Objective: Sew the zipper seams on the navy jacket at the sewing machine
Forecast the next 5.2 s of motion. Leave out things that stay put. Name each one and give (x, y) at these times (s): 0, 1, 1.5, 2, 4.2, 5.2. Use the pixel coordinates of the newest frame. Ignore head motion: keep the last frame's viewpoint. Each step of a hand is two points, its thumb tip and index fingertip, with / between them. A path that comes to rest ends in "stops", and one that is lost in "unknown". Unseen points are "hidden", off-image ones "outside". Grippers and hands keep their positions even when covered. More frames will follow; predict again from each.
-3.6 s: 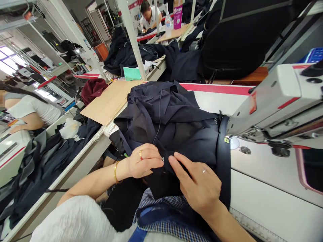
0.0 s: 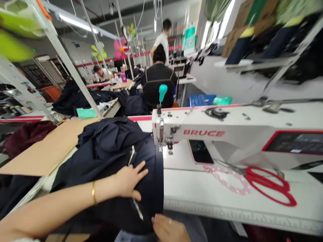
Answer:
navy zippered jacket: (116, 165) (118, 159) (111, 158) (113, 163) (118, 157) (113, 147)
left hand: (139, 202)/(148, 171) (159, 159)/(162, 152) (154, 186)/(156, 181) (151, 206)/(147, 202) (155, 136)/(163, 136) (159, 150)/(157, 149)
right hand: (159, 228)/(152, 222) (164, 218)/(156, 220) unknown

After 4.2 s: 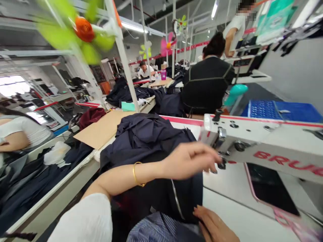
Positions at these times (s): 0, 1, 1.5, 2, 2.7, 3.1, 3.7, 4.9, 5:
navy zippered jacket: (151, 155) (147, 143) (146, 142) (145, 144) (139, 148) (144, 137) (138, 148) (108, 166) (108, 165)
left hand: (214, 149)/(223, 152) (196, 162)/(195, 160) (196, 156)/(199, 156) (192, 156)/(194, 153) (172, 145)/(172, 139) (168, 144)/(171, 145) (133, 149)/(135, 155) (86, 221)/(89, 227) (89, 222)/(94, 223)
right hand: (202, 218)/(194, 209) (205, 197)/(197, 195) unknown

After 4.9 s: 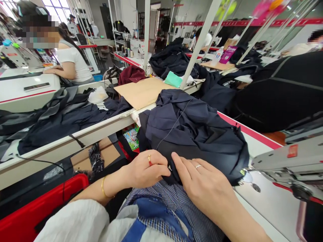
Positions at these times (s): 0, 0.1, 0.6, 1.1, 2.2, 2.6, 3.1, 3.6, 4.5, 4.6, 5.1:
navy zippered jacket: (192, 134) (193, 134) (209, 141) (196, 156) (199, 147) (200, 148) (199, 152) (198, 147) (194, 149) (196, 145) (198, 144)
left hand: (164, 169)/(169, 175) (168, 171)/(173, 175) (154, 170)/(171, 176) (204, 200)/(202, 201) (228, 170)/(222, 162) (240, 203)/(236, 196) (244, 202)/(239, 199) outside (232, 189)/(240, 181) (237, 193)/(247, 187) (241, 183)/(246, 177)
right hand: (187, 169)/(174, 155) (185, 169)/(174, 155) (181, 191)/(185, 187) (176, 219)/outside (197, 214)/(198, 232) (197, 216)/(196, 235) (201, 225)/(196, 240) (191, 224)/(187, 235) (187, 222)/(190, 241) (188, 222)/outside (197, 219)/(203, 239)

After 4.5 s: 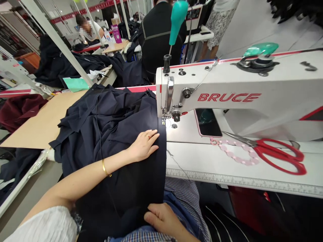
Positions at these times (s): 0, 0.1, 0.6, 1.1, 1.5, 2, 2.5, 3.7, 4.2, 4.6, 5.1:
navy zippered jacket: (114, 145) (113, 140) (116, 137) (108, 145) (114, 147) (120, 133) (119, 133) (118, 135) (117, 133) (117, 123) (115, 129)
left hand: (157, 147)/(159, 135) (161, 147)/(164, 136) (161, 136)/(163, 127) (157, 153)/(165, 151) (151, 154)/(160, 143) (141, 139)/(142, 134) (141, 139)/(143, 135) (152, 149)/(153, 137) (142, 93)/(139, 88) (134, 92)/(137, 93) (128, 134)/(130, 135)
right hand: (142, 212)/(156, 219) (143, 211)/(158, 219) (148, 199)/(162, 206) (143, 209)/(158, 214) (132, 230)/(134, 228) (161, 139)/(167, 139) (166, 150)/(164, 141) (173, 154)/(161, 149) unknown

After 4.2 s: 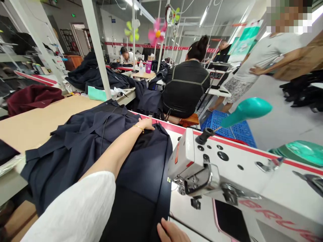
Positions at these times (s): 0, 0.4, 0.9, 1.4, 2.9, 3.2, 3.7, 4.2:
navy zippered jacket: (111, 161) (115, 172) (110, 168) (112, 179) (120, 163) (117, 163) stops
left hand: (155, 128)/(153, 120) (151, 138)/(153, 139) (123, 186)/(125, 187) (134, 154)/(135, 151) (161, 209)/(167, 193) (162, 187)/(166, 185) (161, 198)/(167, 195) (163, 184)/(166, 182)

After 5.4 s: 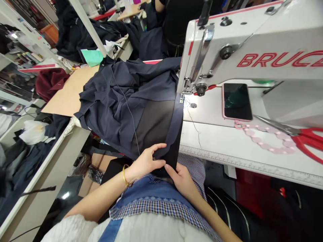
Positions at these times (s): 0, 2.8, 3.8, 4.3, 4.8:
navy zippered jacket: (134, 111) (125, 108) (138, 105) (137, 103) (139, 99)
left hand: (165, 159)/(167, 145) (177, 112)/(179, 107) (132, 119)/(128, 103) (131, 101)/(133, 88) (127, 72)/(119, 70)

